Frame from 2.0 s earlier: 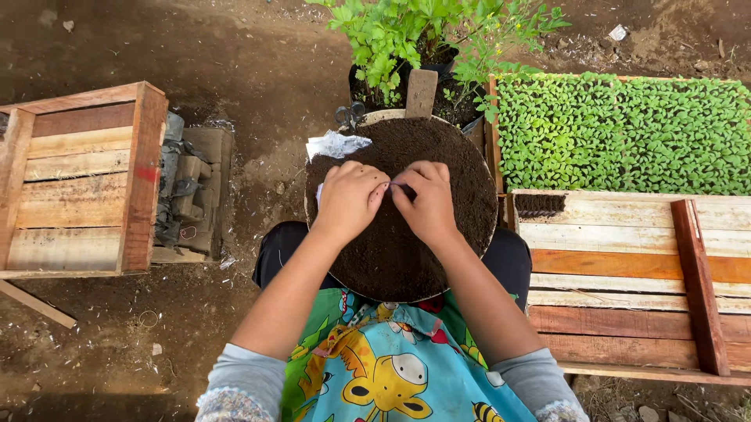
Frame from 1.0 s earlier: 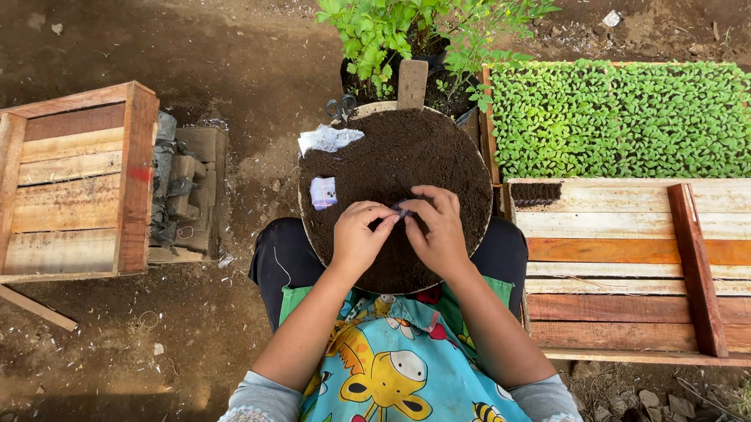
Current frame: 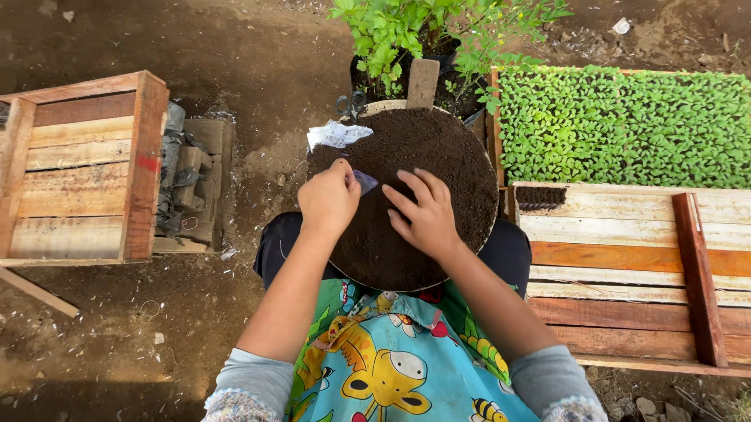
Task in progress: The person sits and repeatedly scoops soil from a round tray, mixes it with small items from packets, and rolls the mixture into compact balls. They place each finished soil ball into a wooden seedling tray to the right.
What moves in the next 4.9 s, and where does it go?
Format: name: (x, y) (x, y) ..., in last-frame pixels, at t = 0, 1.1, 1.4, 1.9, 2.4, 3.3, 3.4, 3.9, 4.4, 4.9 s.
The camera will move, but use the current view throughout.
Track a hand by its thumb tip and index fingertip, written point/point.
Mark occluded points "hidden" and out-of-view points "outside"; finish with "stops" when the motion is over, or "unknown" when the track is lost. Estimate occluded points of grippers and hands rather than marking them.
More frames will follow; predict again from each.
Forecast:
small clear plastic seedling bag: (363, 182) (423, 196) (417, 197) (406, 199) (409, 204) (429, 205) (448, 208) (577, 209) (555, 195) (567, 191)
left hand: (352, 182)/(347, 182) (414, 191)/(416, 187) (414, 201)/(413, 197) (407, 196)/(410, 190) (408, 199)/(413, 197) (413, 205)/(420, 197) (417, 202)/(419, 192) (402, 188)/(407, 170) (391, 175)/(396, 159) (343, 177)/(354, 166)
right hand: (393, 208)/(384, 188) (486, 143)/(456, 134) (458, 136)/(429, 137) (441, 148)/(428, 158) (436, 168)/(431, 176) (420, 216)/(421, 190) (435, 216)/(438, 190) (566, 213)/(577, 210) (553, 195)/(566, 193) (487, 181)/(493, 155)

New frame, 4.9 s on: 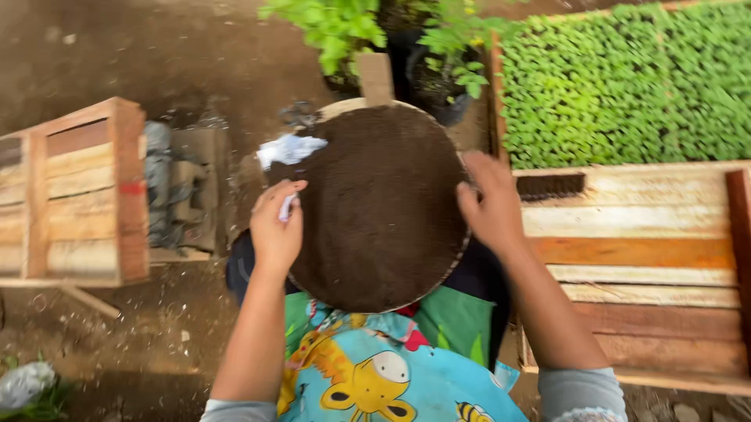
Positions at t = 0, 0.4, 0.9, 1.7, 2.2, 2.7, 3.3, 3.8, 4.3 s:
stack of purple-white plastic bags: (287, 207) (284, 205) (288, 205) (287, 149) (360, 107) (330, 113) stops
small clear plastic seedling bag: hidden hidden hidden (373, 172) (388, 182) (375, 185) (379, 215) (364, 239) (355, 256)
small clear plastic seedling bag: hidden hidden hidden hidden hidden hidden (341, 220) (313, 223) (313, 223)
left hand: (294, 200)/(301, 188) (255, 221)/(262, 205) (284, 218)/(284, 198) (298, 166)/(276, 138) (355, 114)/(348, 105) (372, 207)/(369, 191) (346, 224)/(340, 225) (351, 239)/(358, 230) (356, 253)/(355, 253)
right hand: (462, 187)/(465, 157) (295, 241)/(286, 232) (329, 147)/(318, 121) (380, 174)/(377, 167) (397, 187)/(399, 182) (379, 191)/(382, 185) (391, 215)/(387, 211) (371, 237)/(371, 234) (364, 261)/(350, 253)

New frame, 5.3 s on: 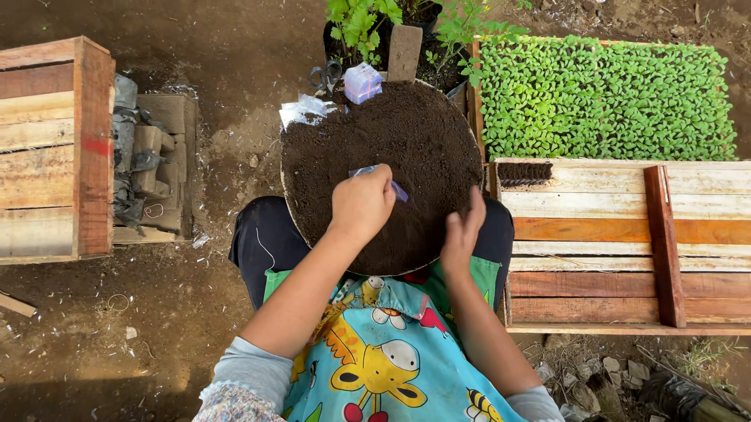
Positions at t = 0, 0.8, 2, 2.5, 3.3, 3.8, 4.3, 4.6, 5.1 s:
small clear plastic seedling bag: (398, 191) (409, 181) (410, 182) (400, 176) (512, 172) (561, 175) (547, 166) (553, 171) (553, 171)
small clear plastic seedling bag: (361, 172) hidden hidden hidden (341, 195) (321, 174) (374, 181) (400, 187) (387, 205)
left hand: (386, 187)/(384, 188) (400, 172)/(404, 169) (398, 181)/(404, 172) (392, 176)/(394, 169) (338, 190)/(320, 178) (320, 174)/(315, 174) (369, 171)/(371, 165) (390, 183)/(393, 179) (380, 203)/(380, 198)
right hand: (455, 213)/(476, 188) (462, 108)/(434, 100) (425, 157)/(420, 163) (425, 135)/(419, 141) (496, 179)/(511, 162) (553, 179)/(556, 177) (542, 164)/(556, 162) (474, 169)/(478, 142) (397, 213)/(391, 204)

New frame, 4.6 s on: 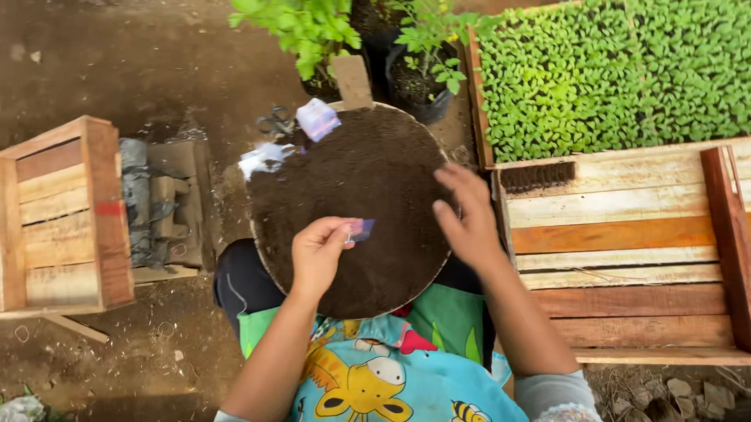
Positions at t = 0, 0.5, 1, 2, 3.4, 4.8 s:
small clear plastic seedling bag: (358, 230) (342, 253) (338, 254) (332, 226) (366, 225) (454, 209)
left hand: (349, 226)/(353, 221) (341, 248)/(340, 243) (341, 260)/(328, 238) (312, 231)/(319, 225) (363, 225)/(367, 217) (375, 217)/(380, 204)
right hand: (438, 203)/(438, 174) (349, 263)/(341, 255) (343, 275)/(342, 259) (388, 196)/(389, 186) (384, 200)/(387, 178) (438, 218)/(450, 188)

